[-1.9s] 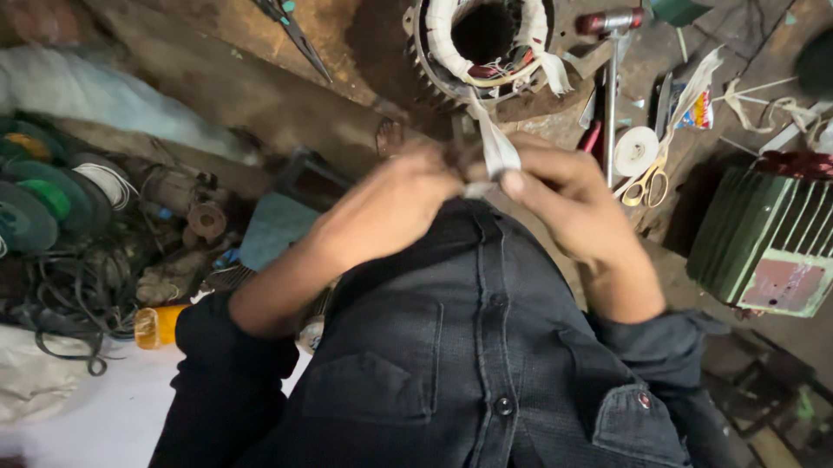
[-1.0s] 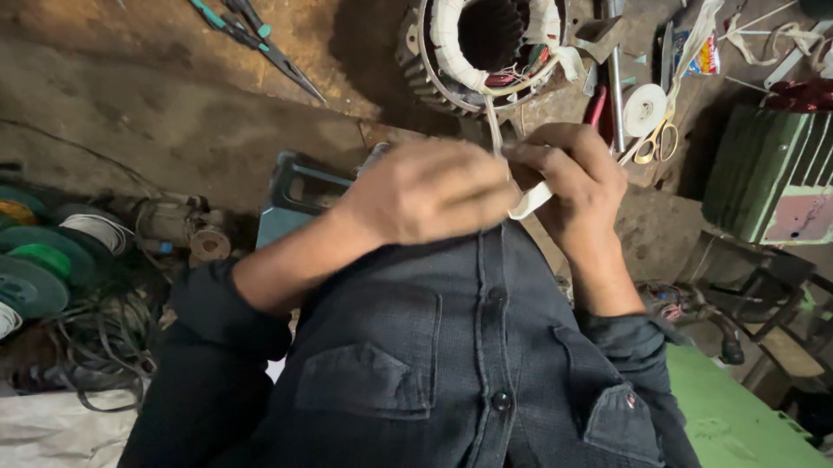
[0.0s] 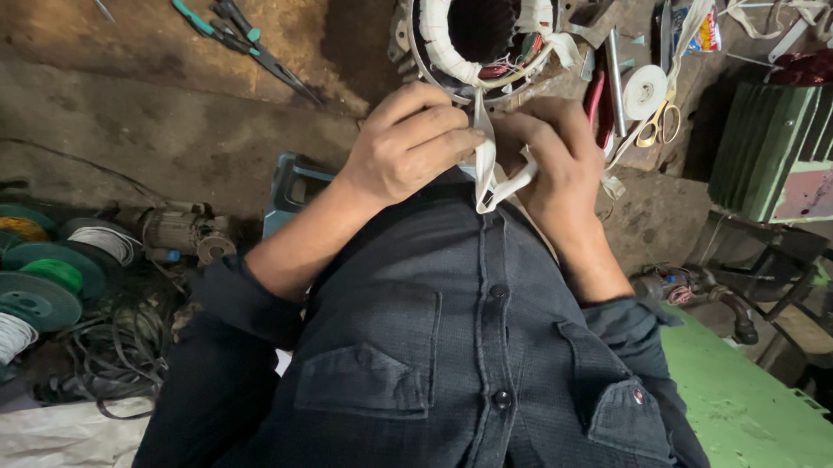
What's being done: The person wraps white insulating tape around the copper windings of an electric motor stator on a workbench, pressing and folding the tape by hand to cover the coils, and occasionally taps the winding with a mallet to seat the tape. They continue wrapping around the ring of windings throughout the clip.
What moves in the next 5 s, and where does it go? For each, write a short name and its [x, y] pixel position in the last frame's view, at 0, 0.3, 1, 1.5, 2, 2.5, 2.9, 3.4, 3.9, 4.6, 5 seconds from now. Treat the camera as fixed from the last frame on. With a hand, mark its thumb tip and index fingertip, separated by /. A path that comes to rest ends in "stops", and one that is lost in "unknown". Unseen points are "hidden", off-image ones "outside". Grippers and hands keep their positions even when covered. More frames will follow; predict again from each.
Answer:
white cloth tape strip: [484, 189] [487, 183] [495, 92] [514, 101] [588, 177] [648, 155] [575, 169] [514, 97] [575, 119] [529, 62] [530, 69]
electric motor stator: [482, 31] [482, 31] [476, 29] [478, 25] [481, 15] [482, 13] [481, 15] [481, 6] outside [489, 9] [486, 3]
left hand: [468, 150]/[478, 129] [470, 138]/[482, 119] [458, 83]/[469, 58] [477, 79]/[477, 73] [480, 68]/[494, 49] [480, 67]/[489, 55] [474, 69]/[487, 59] [480, 68]/[496, 49] [484, 69]/[503, 50] [487, 92]/[514, 76] [490, 91]/[504, 68]
right hand: [504, 141]/[504, 120] [485, 150]/[499, 130] [544, 91]/[538, 68] [546, 70]/[534, 46] [653, 266]/[657, 259] [797, 235]/[824, 194] [667, 128]/[673, 58] [587, 6]/outside [633, 88]/[622, 69] [562, 78]/[581, 39] [569, 48]/outside

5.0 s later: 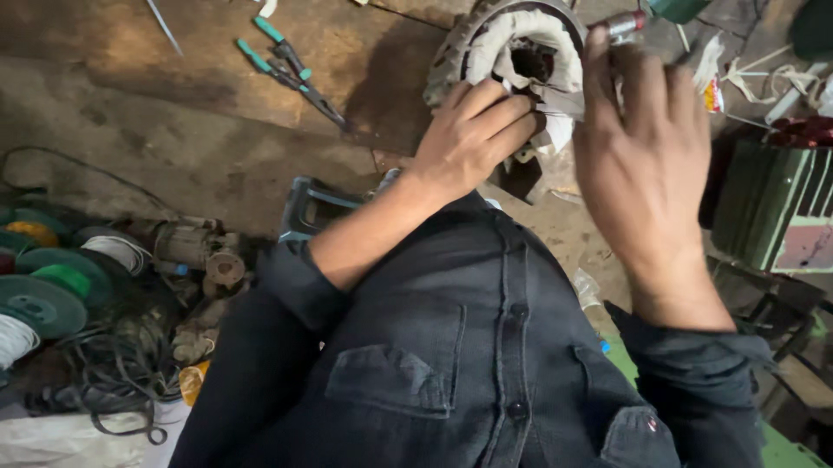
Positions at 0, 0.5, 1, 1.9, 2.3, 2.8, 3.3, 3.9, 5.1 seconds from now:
white cloth tape strip: [557, 124] [547, 121] [549, 145] [529, 219] [533, 216] [532, 162] [566, 94] [521, 88] [531, 74]
electric motor stator: [518, 65] [510, 68] [507, 88] [511, 121] [512, 119] [496, 95] [502, 75] stops
left hand: [517, 139]/[532, 120] [507, 133]/[525, 122] [504, 153]/[514, 141] [515, 219]/[526, 216] [514, 213]/[524, 216] [505, 162]/[504, 145] [522, 104]/[506, 91] [503, 90]/[495, 66] [529, 47]/[517, 21]
right hand: [593, 110]/[595, 48] [595, 112]/[592, 100] [583, 169]/[582, 154] [600, 166]/[585, 149] [579, 140]/[559, 118] [515, 130]/[515, 88] [556, 150]/[573, 147] [556, 191]/[540, 187] [510, 187]/[499, 183]

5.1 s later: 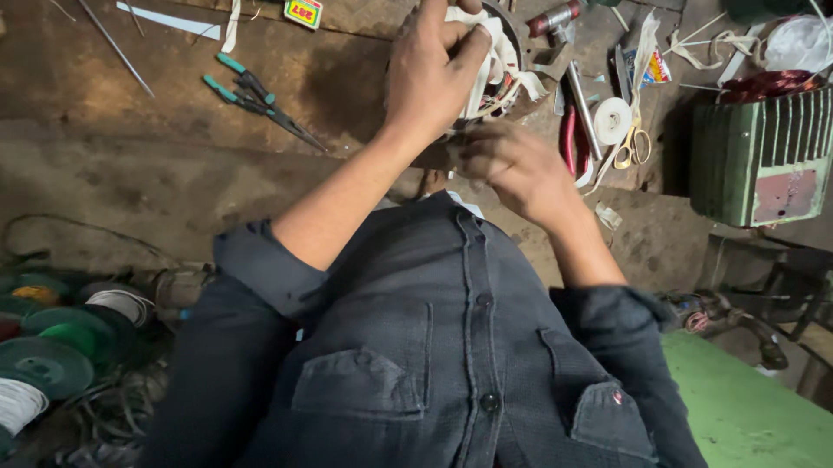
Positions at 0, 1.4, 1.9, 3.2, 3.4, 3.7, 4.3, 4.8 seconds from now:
white cloth tape strip: [488, 58] [503, 204] [509, 213] [458, 196] [459, 196] [458, 190] [454, 190] [444, 182]
red-headed mallet with metal handle: [566, 55] [566, 55] [566, 55] [522, 19] [537, 10] outside outside [562, 48]
left hand: [482, 35]/[467, 13] [486, 105]/[470, 108] [441, 135]/[462, 148] [425, 123]/[436, 130] [426, 125]/[435, 119] [429, 129]/[436, 118] [424, 129]/[439, 131] [415, 114]/[383, 91]
right hand: [489, 168]/[477, 165] [471, 311]/[490, 296] [598, 322]/[537, 277] [593, 96]/[545, 58] [615, 58]/[583, 23] [609, 84]/[591, 71] [631, 34]/outside [593, 56]/[561, 31]

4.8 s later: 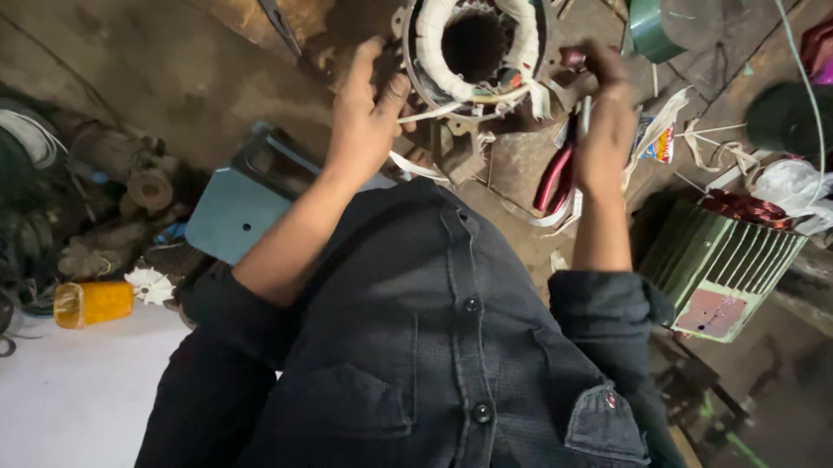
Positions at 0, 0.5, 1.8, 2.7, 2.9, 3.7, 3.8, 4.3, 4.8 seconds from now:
white cloth tape strip: [410, 164] [388, 168] [432, 176] [531, 209] [538, 210] [511, 150] [503, 141] [478, 104] [472, 130]
red-headed mallet with metal handle: [586, 81] [579, 96] stops
left hand: [408, 76]/[386, 34] [402, 54]/[379, 53] [428, 137]/[436, 123] [450, 79]/[467, 71] [454, 80]/[459, 74] [462, 88]/[470, 77] [458, 83]/[476, 72] [446, 102]/[470, 76] [454, 118]/[460, 117]
right hand: [611, 105]/[593, 63] [561, 162]/[580, 125] [451, 156]/[459, 152] [562, 341]/[552, 312] [599, 333]/[602, 306] [650, 188]/[653, 182] [596, 154]/[601, 145] [503, 98]/[500, 75] [556, 124]/[546, 93]

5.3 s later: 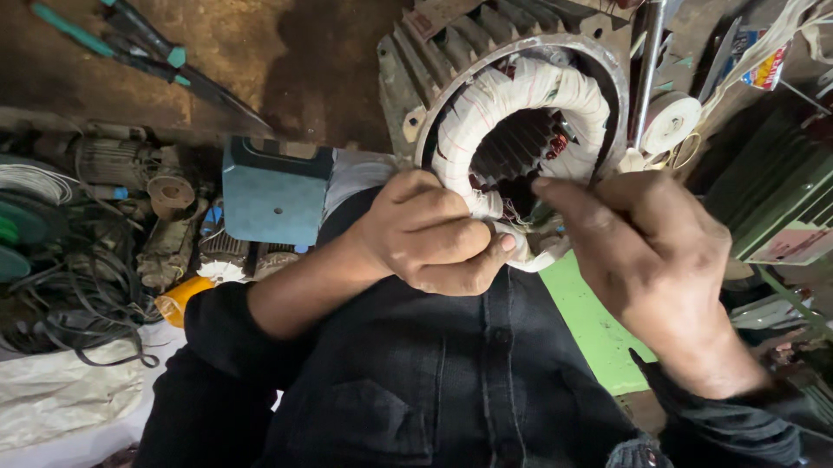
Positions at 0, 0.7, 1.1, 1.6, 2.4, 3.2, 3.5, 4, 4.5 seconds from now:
white cloth tape strip: [531, 257] [544, 239] [606, 197] [541, 300] [540, 244] [549, 381] [465, 226] [461, 186] [462, 211]
electric motor stator: [514, 133] [508, 124] [528, 155] [527, 164] [516, 136] [513, 141] [513, 141] [513, 135] [511, 148]
red-headed mallet with metal handle: [651, 45] [651, 45] [651, 45] [651, 45] [651, 45] [651, 45] [660, 29] [759, 318] [570, 143]
left hand: [497, 238]/[510, 253] [507, 213]/[513, 204] [539, 207]/[519, 202] [554, 202]/[544, 176] [547, 205]/[503, 196] [470, 259]/[477, 247] [409, 177]/[419, 169] [421, 166]/[432, 143] [431, 179]/[443, 158]
right hand: [573, 208]/[548, 188] [571, 189]/[563, 173] [523, 229]/[541, 230] [577, 335]/[577, 336] [572, 257]/[550, 253] [608, 461]/[577, 424] [639, 87]/[682, 51] [671, 299]/[687, 264] [649, 244]/[638, 186]

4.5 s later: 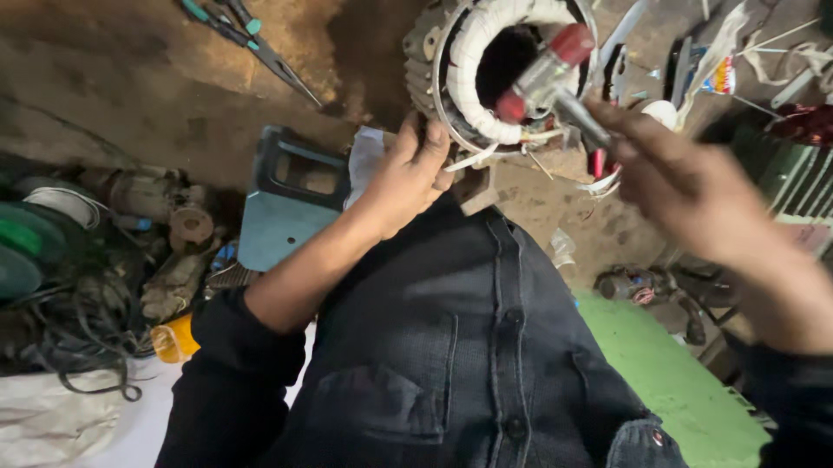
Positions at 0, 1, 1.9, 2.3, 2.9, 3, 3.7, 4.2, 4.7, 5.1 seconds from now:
white cloth tape strip: [469, 160] [460, 116] [532, 182] [553, 200] [548, 230] [546, 224] [585, 135] [596, 179] [623, 156] [634, 167]
electric motor stator: [508, 68] [523, 76] stops
red-headed mallet with metal handle: [557, 86] [643, 30] [641, 45] stops
left hand: [442, 120]/[452, 117] [435, 77]/[451, 89] [525, 217]/[518, 201] [491, 222]/[500, 211] [519, 243]/[538, 230] [518, 224]/[533, 211] [515, 149]/[517, 133] [523, 111]/[538, 110] [529, 115]/[538, 113] [513, 119]/[533, 119]
right hand: [631, 155]/[616, 109] [654, 67]/[655, 34] [578, 170]/[548, 167] [566, 233]/[546, 234] [535, 205]/[539, 186] [533, 193]/[537, 183] [582, 124]/[603, 132] [617, 227]/[633, 202] [708, 203]/[718, 181] [727, 199]/[733, 198]

